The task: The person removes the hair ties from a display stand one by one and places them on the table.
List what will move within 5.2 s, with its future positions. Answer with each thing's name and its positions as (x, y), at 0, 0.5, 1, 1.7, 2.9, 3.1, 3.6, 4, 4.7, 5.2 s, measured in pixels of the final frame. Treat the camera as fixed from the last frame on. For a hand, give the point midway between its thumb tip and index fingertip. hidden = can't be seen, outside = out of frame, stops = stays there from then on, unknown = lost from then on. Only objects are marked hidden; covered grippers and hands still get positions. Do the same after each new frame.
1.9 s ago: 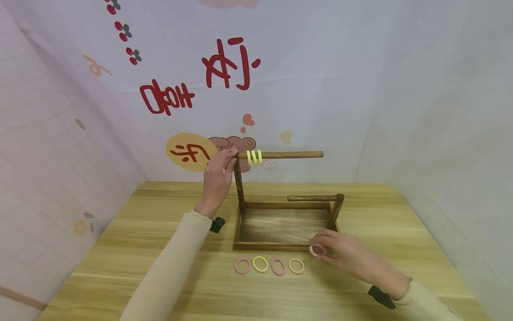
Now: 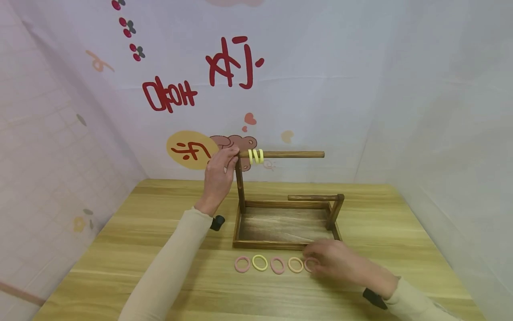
right hand: (308, 263) (301, 225) (289, 197) (270, 170) (259, 156) stops

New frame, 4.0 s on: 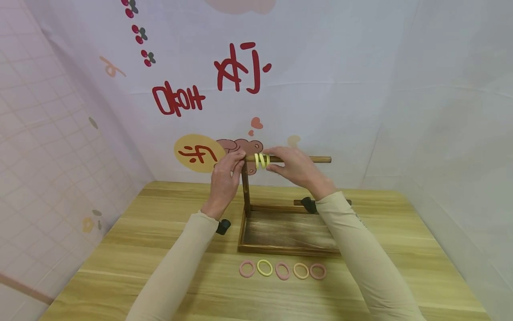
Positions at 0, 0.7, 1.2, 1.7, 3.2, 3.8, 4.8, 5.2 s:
yellow hair tie: (268, 160) (270, 160) (271, 160) (274, 159) (280, 159) (285, 160) (290, 159) (292, 160)
right hand: (265, 161) (267, 161) (268, 160) (270, 159) (279, 160) (283, 160) (289, 161) (291, 161)

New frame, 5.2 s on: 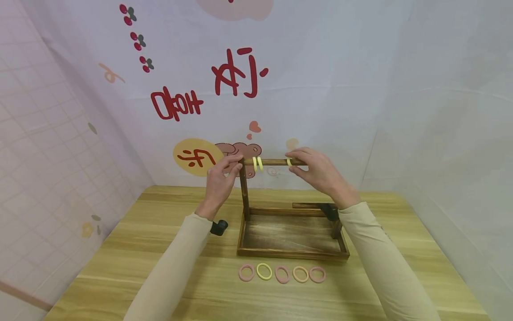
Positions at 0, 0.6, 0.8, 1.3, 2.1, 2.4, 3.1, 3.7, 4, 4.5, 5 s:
yellow hair tie: (289, 162) (293, 162) (295, 162) (298, 162) (304, 161) (306, 162) (311, 161) (316, 162) (318, 162) (321, 162) (324, 162)
right hand: (288, 164) (292, 163) (294, 163) (298, 163) (304, 163) (305, 163) (311, 162) (315, 162) (317, 162) (320, 162) (324, 162)

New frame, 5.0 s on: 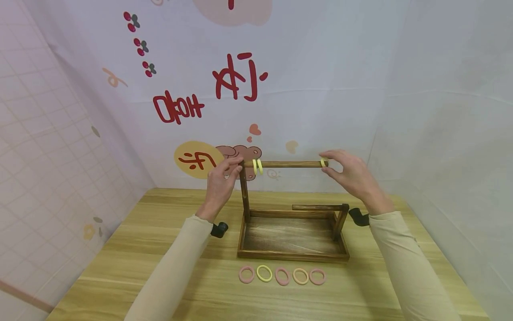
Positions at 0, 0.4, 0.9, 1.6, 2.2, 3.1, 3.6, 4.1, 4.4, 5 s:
yellow hair tie: (323, 163) (328, 163) (333, 166) (338, 176) (341, 187) (340, 209) (337, 221) (335, 235) (335, 242) (335, 261)
right hand: (323, 163) (326, 164) (332, 169) (337, 178) (340, 189) (340, 210) (337, 223) (331, 237) (332, 246) (332, 265)

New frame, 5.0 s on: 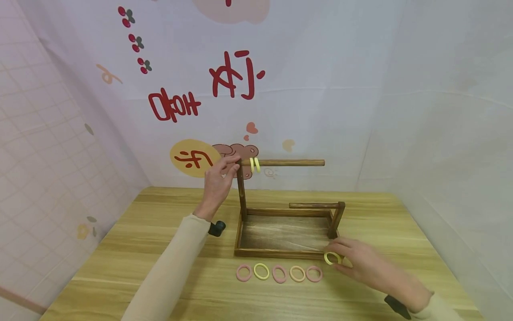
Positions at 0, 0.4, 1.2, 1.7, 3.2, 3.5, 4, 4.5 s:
yellow hair tie: (332, 259) (331, 265) (333, 275) stops
right hand: (329, 262) (328, 269) (330, 278) (330, 279) (296, 208) (289, 196) (276, 180) (265, 170)

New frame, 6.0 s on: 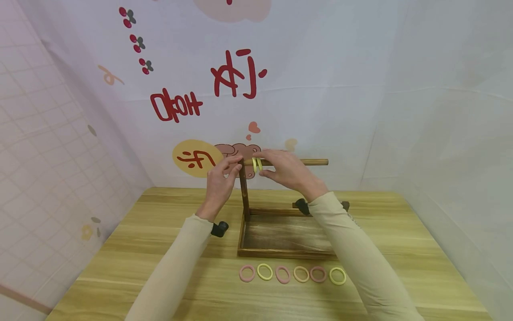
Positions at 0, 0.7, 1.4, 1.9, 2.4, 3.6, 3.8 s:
yellow hair tie: (260, 164) (261, 163) (261, 163) (262, 162) (265, 162) (274, 163) (274, 163)
right hand: (257, 166) (258, 164) (259, 163) (260, 163) (263, 164) (272, 165) (273, 164)

